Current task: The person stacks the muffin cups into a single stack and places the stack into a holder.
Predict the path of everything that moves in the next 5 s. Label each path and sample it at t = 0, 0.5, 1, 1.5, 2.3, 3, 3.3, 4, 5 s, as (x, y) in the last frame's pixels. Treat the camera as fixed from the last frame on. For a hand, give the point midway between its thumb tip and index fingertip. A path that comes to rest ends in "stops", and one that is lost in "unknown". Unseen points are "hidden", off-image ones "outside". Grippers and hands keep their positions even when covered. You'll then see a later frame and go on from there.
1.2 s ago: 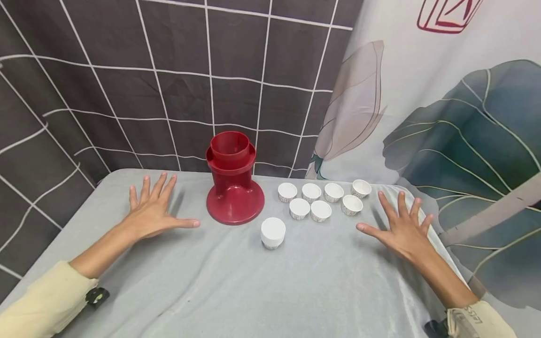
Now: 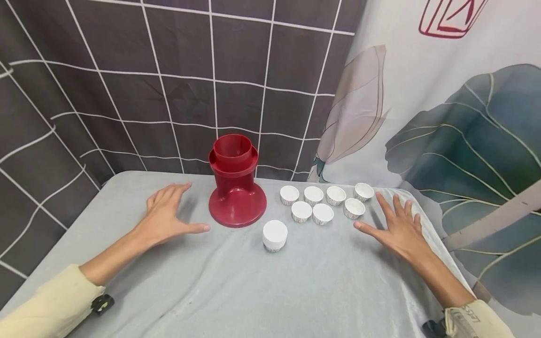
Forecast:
white paper muffin cup: (354, 208) (354, 208) (354, 208) (354, 208) (355, 208) (354, 208) (356, 205) (347, 198) (316, 198)
left hand: (202, 204) (218, 214) (238, 219) (260, 227) (280, 235) stops
right hand: (374, 208) (368, 207) (364, 207) (359, 206) (358, 207) (357, 207) (358, 205) (350, 197) (317, 198)

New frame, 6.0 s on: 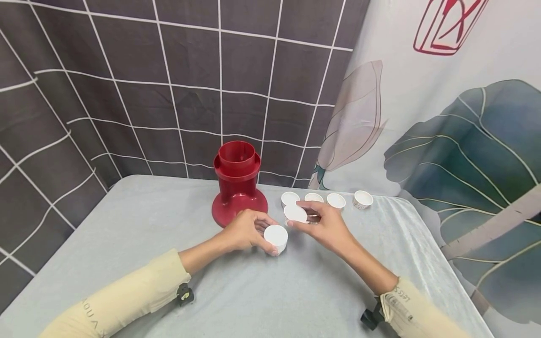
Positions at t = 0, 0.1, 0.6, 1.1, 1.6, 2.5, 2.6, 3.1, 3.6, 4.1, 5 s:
white paper muffin cup: (295, 214) (293, 216) (282, 223) (276, 233) stops
right hand: (296, 215) (294, 217) (282, 225) (279, 233) (278, 237) (279, 237) (279, 237) (285, 238) (296, 233) (312, 223) (325, 219)

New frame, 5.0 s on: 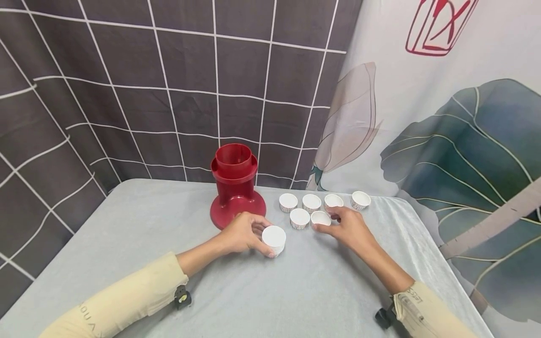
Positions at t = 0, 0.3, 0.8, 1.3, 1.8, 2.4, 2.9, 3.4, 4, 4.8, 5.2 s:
white paper muffin cup: (320, 219) (320, 220) (321, 220) (322, 219) (322, 216) (314, 213) (300, 214) (287, 217) (277, 222) (274, 233) (274, 234)
right hand: (323, 220) (321, 223) (321, 222) (324, 218) (323, 216) (315, 212) (301, 215) (288, 219) (278, 225) (275, 235) (275, 238)

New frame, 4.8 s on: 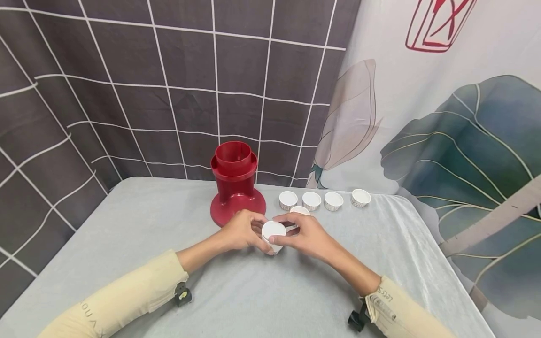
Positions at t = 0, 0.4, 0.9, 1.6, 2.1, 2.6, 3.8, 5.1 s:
right hand: (274, 232) (275, 235) (275, 236) (275, 235) (279, 231) (297, 218) (299, 216) (296, 211)

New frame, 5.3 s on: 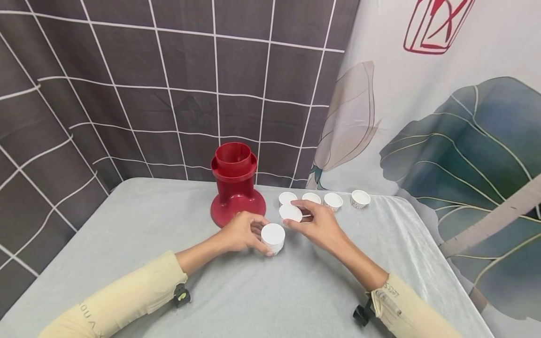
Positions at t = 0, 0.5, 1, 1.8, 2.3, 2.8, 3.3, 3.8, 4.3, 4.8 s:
white paper muffin cup: (291, 213) (284, 217) (277, 222) (273, 231) stops
right hand: (292, 214) (285, 219) (278, 223) (274, 234) (274, 237) (274, 238) (274, 236) (278, 232) (288, 224) (304, 213)

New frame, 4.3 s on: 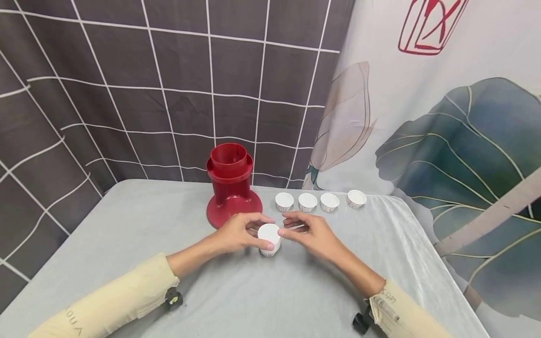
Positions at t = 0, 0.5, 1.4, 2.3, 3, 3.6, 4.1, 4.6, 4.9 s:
white paper muffin cup: (330, 202) (330, 202) (330, 202) (329, 201) (328, 202) (322, 194) (309, 198) (290, 207) (280, 214)
right hand: (285, 225) (301, 213) (329, 197) (334, 200) (333, 202) (328, 195) (313, 199) (293, 209) (283, 216)

